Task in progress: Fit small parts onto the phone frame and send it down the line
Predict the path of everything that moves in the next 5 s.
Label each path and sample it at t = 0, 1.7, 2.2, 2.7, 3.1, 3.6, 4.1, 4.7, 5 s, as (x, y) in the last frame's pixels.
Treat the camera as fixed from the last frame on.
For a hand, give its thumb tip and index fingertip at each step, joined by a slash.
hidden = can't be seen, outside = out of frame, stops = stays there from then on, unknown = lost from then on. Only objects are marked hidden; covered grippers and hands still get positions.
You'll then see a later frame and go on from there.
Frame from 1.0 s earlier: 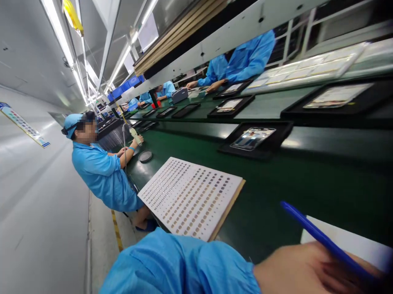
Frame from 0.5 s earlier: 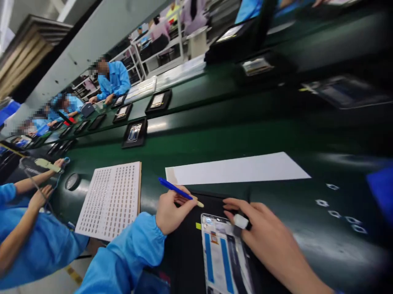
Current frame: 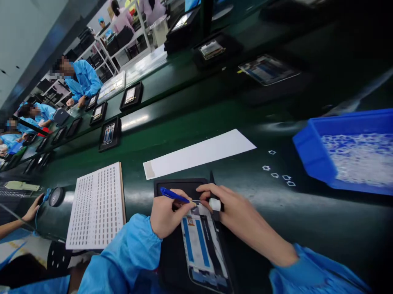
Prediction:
blue pen-shaped tool: (176, 197) hidden hidden (166, 182) (167, 189) (168, 189) (153, 182) (194, 190) (195, 191)
black tweezers: (214, 198) hidden hidden (201, 161) (166, 162) (166, 163) (230, 207) (225, 203) (226, 204)
black tray with phone frame: (200, 241) (153, 221) (153, 221) (153, 221) (153, 221) (153, 221) (153, 221) (183, 238) (184, 237)

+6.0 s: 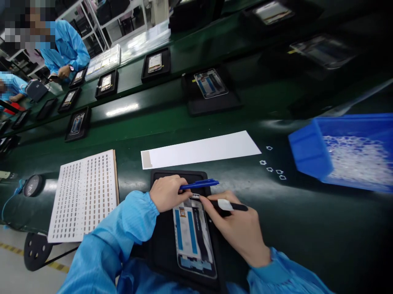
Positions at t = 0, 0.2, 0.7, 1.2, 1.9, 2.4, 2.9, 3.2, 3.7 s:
blue pen-shaped tool: (198, 185) (199, 184) (197, 183) (196, 183) (196, 183) (153, 229) (107, 171) (100, 116) (157, 108)
black tweezers: (223, 205) (225, 202) (225, 202) (225, 201) (221, 202) (233, 195) outside outside outside
black tray with phone frame: (189, 233) (189, 233) (188, 235) (189, 235) (189, 235) (183, 225) (151, 166) (126, 114) (110, 115)
black tray with phone frame: (211, 87) (211, 87) (211, 87) (211, 87) (211, 87) (211, 87) (211, 87) (211, 87) (201, 77)
left hand: (190, 193)/(186, 192) (189, 192)/(186, 192) (189, 192)/(185, 192) (190, 192)/(185, 192) (190, 192)/(186, 191) (151, 234)/(148, 212) (124, 172)/(120, 162) (108, 120)/(105, 119) (162, 110)/(156, 112)
right hand: (203, 197)/(207, 203) (203, 195)/(208, 201) (204, 195)/(208, 201) (204, 195)/(208, 201) (202, 196)/(208, 201) (223, 185)/(216, 182) (374, 162)/outside (392, 140)/outside outside

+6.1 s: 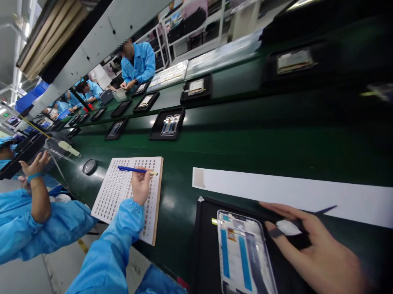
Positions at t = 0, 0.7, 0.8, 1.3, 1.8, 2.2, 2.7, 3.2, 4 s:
blue pen-shaped tool: (136, 170) (196, 229) (199, 237) (198, 198) (195, 196) (215, 201) (225, 221) (229, 224) (242, 239)
black tweezers: (301, 222) (281, 243) (280, 242) (386, 271) outside (294, 230) (289, 241) (291, 242) (292, 243)
black tray with phone frame: (243, 255) (250, 268) (250, 268) (250, 268) (250, 268) (248, 273) (244, 283) stops
left hand: (149, 171)/(146, 170) (228, 228)/(225, 229) (231, 231)/(226, 232) (223, 210)/(204, 200) (221, 209)/(210, 202) (237, 214)/(231, 209) (251, 235)/(248, 231) (248, 234)/(249, 232) (256, 241)/(254, 240)
right hand: (265, 221)/(269, 206) (243, 223)/(247, 215) (245, 223)/(248, 215) (349, 246)/(367, 241) outside (279, 234)/(259, 222) (282, 251)/(259, 235) (279, 246)/(263, 236) (284, 247)/(262, 235)

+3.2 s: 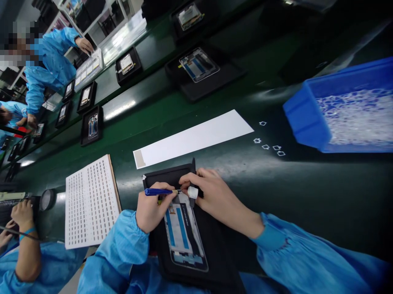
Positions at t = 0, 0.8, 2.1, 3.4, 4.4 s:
blue pen-shaped tool: (161, 192) (172, 198) (188, 221) (155, 182) (175, 177)
black tweezers: (195, 181) (195, 181) (191, 183) (157, 155) (200, 185)
black tray with phone frame: (183, 231) (183, 231) (184, 229) (178, 221) (179, 226)
left hand: (173, 192)/(173, 189) (178, 194)/(179, 193) (171, 201)/(178, 192) (150, 178)/(150, 169) (172, 184)/(173, 184)
right hand: (192, 187)/(181, 187) (194, 187)/(181, 187) (184, 185)/(178, 187) (149, 157)/(154, 159) (182, 183)/(189, 189)

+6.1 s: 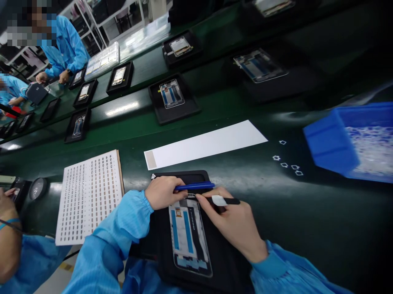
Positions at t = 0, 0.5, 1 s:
blue pen-shaped tool: (195, 187) (149, 225) (101, 171)
black tweezers: (218, 201) (244, 198) (246, 189)
black tray with phone frame: (187, 234) (186, 231) (139, 158)
left hand: (185, 192)/(184, 191) (154, 226)/(152, 208) (117, 170)/(111, 159)
right hand: (199, 195)/(202, 201) (229, 188)/(216, 183) (229, 176)/(216, 164)

